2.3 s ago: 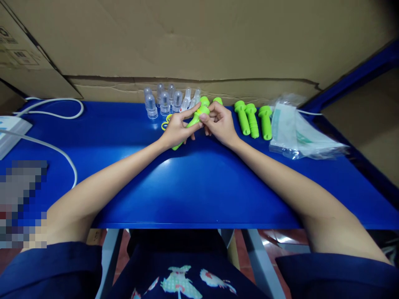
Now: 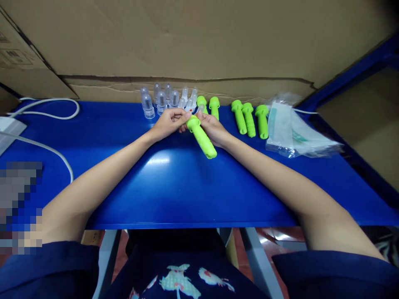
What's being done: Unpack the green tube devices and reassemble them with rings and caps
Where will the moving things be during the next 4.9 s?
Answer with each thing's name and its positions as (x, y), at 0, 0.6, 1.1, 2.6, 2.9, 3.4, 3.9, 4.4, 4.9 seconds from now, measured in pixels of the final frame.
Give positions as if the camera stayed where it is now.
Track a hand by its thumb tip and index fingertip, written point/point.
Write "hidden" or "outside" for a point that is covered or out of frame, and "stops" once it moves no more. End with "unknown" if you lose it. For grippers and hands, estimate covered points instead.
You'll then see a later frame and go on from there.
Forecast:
green tube device: (201, 137) (196, 143) (199, 144) (205, 129) (206, 128) (207, 128) (207, 128) (208, 130) (205, 133)
left hand: (195, 114)/(188, 123) (196, 112)/(184, 125) (195, 116)/(186, 128) (196, 119)/(191, 114) (194, 114)/(192, 113) (194, 114)/(194, 113) (192, 112)/(193, 114) (194, 115)/(191, 120) (196, 125)/(189, 122)
right hand: (191, 107)/(192, 122) (193, 111)/(192, 124) (191, 108)/(190, 121) (191, 112)/(189, 121) (192, 110)/(192, 123) (195, 109)/(197, 132) (195, 106)/(190, 127) (194, 111)/(199, 135) (192, 115)/(197, 134)

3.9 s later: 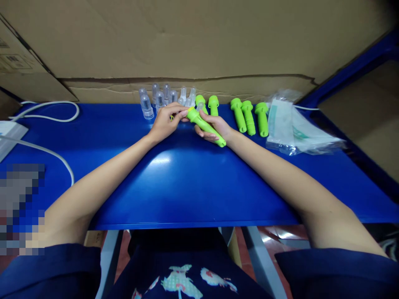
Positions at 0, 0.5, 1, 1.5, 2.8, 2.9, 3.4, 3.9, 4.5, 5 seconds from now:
green tube device: (206, 127) (206, 129) (204, 133) (207, 138) (207, 137) (208, 136) (208, 132) (210, 130) (205, 133) (205, 132)
yellow ring: (191, 112) (190, 115) (189, 119) (191, 123) (194, 121) (195, 120) (199, 114) (207, 109) (203, 110) (204, 110)
left hand: (190, 112)/(192, 114) (192, 115)/(189, 120) (194, 125)/(188, 122) (200, 129)/(191, 127) (197, 120)/(192, 121) (197, 121)/(190, 114) (201, 121)/(199, 112) (207, 130)/(206, 110) (203, 122)/(208, 113) (198, 120)/(205, 116)
right hand: (194, 106)/(189, 127) (193, 110)/(198, 134) (191, 115)/(196, 134) (188, 110)/(187, 134) (191, 109)/(186, 130) (193, 107)/(185, 129) (198, 99)/(193, 129) (212, 94)/(200, 121) (190, 107)/(177, 128) (206, 104)/(189, 108)

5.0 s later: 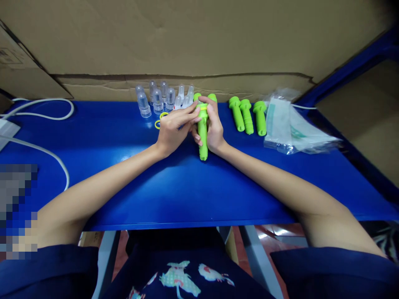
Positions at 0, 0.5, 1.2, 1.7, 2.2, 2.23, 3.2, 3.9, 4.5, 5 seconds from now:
yellow ring: (202, 108) (200, 108) (197, 110) (190, 122) (184, 123) (184, 123) (187, 122) (186, 122) (189, 118) (186, 121)
left hand: (196, 118)/(203, 114) (196, 119)/(200, 117) (196, 116)/(198, 106) (196, 117)/(194, 112) (190, 132)/(188, 118) (190, 131)/(188, 118) (189, 131)/(191, 118) (189, 129)/(190, 121) (179, 116)/(180, 118) (190, 128)/(181, 126)
right hand: (204, 102)/(187, 106) (206, 97)/(182, 114) (204, 99)/(179, 121) (195, 99)/(174, 130) (188, 104)/(179, 132) (188, 104)/(180, 132) (186, 106)/(185, 137) (186, 108)/(179, 137) (188, 108)/(185, 135) (189, 104)/(182, 133)

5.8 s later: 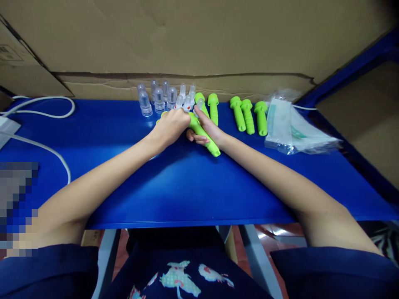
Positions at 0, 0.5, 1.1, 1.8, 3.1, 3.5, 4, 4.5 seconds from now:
yellow ring: (187, 117) (183, 113) (180, 119) (181, 124) (184, 118) stops
left hand: (186, 120)/(186, 124) (179, 110)/(180, 119) (180, 115)/(182, 118) (187, 126)/(184, 123) stops
right hand: (187, 104)/(184, 132) (184, 122)/(181, 121) (182, 116)/(182, 123) (190, 107)/(184, 125) (186, 116)/(177, 114) (190, 113)/(178, 117) (188, 117)/(177, 116) (185, 120)/(182, 118)

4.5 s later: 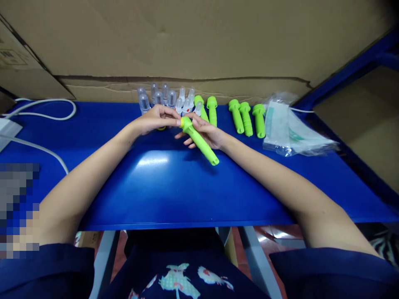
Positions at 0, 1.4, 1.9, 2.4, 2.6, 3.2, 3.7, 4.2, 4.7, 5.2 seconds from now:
green tube device: (200, 141) (167, 132) (165, 132) (164, 134) (164, 135) (164, 136) (165, 133) (165, 132) (168, 134) (174, 133)
yellow ring: (182, 122) (189, 115) (187, 118) (187, 121) (186, 120) (185, 120) (182, 117) (180, 113) (183, 114) (183, 110)
left hand: (184, 126)/(181, 123) (182, 136)/(183, 114) (185, 118)/(179, 114) (186, 124)/(180, 121) (188, 125)/(182, 122) (191, 123)/(179, 119) (186, 118)/(174, 113) (187, 108)/(172, 109) (192, 110)/(174, 111) (191, 109)/(176, 108)
right hand: (184, 122)/(181, 120) (182, 120)/(189, 118) (182, 126)/(190, 120) (176, 130)/(189, 123) (177, 130)/(190, 123) (178, 131)/(189, 122) (178, 130)/(186, 125) (178, 130)/(183, 122) (183, 118)/(190, 125) (177, 125)/(181, 120)

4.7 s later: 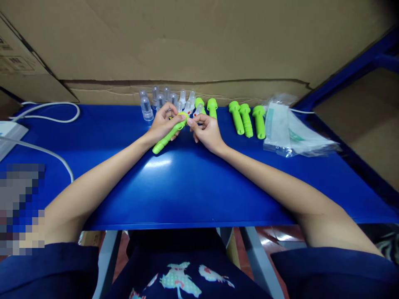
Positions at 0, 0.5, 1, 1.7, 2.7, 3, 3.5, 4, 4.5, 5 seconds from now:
green tube device: (169, 135) (175, 135) (188, 131) (194, 129) stops
yellow ring: (184, 116) (183, 112) (188, 105) (188, 109) (186, 110) (188, 109) stops
left hand: (192, 112)/(175, 113) (191, 111)/(176, 110) (189, 104)/(178, 111) (182, 115)/(180, 119) (183, 110)/(177, 113) (183, 112)/(178, 114) (184, 114)/(179, 116) (186, 112)/(184, 115) (181, 115)/(183, 112) (179, 114)/(182, 111)
right hand: (184, 120)/(191, 126) (177, 127)/(182, 121) (178, 131)/(186, 110) (187, 131)/(187, 111) (185, 130)/(189, 109) (186, 129)/(189, 110) (185, 130)/(189, 110) (185, 130)/(192, 108) (184, 130)/(191, 112) (182, 129)/(192, 115)

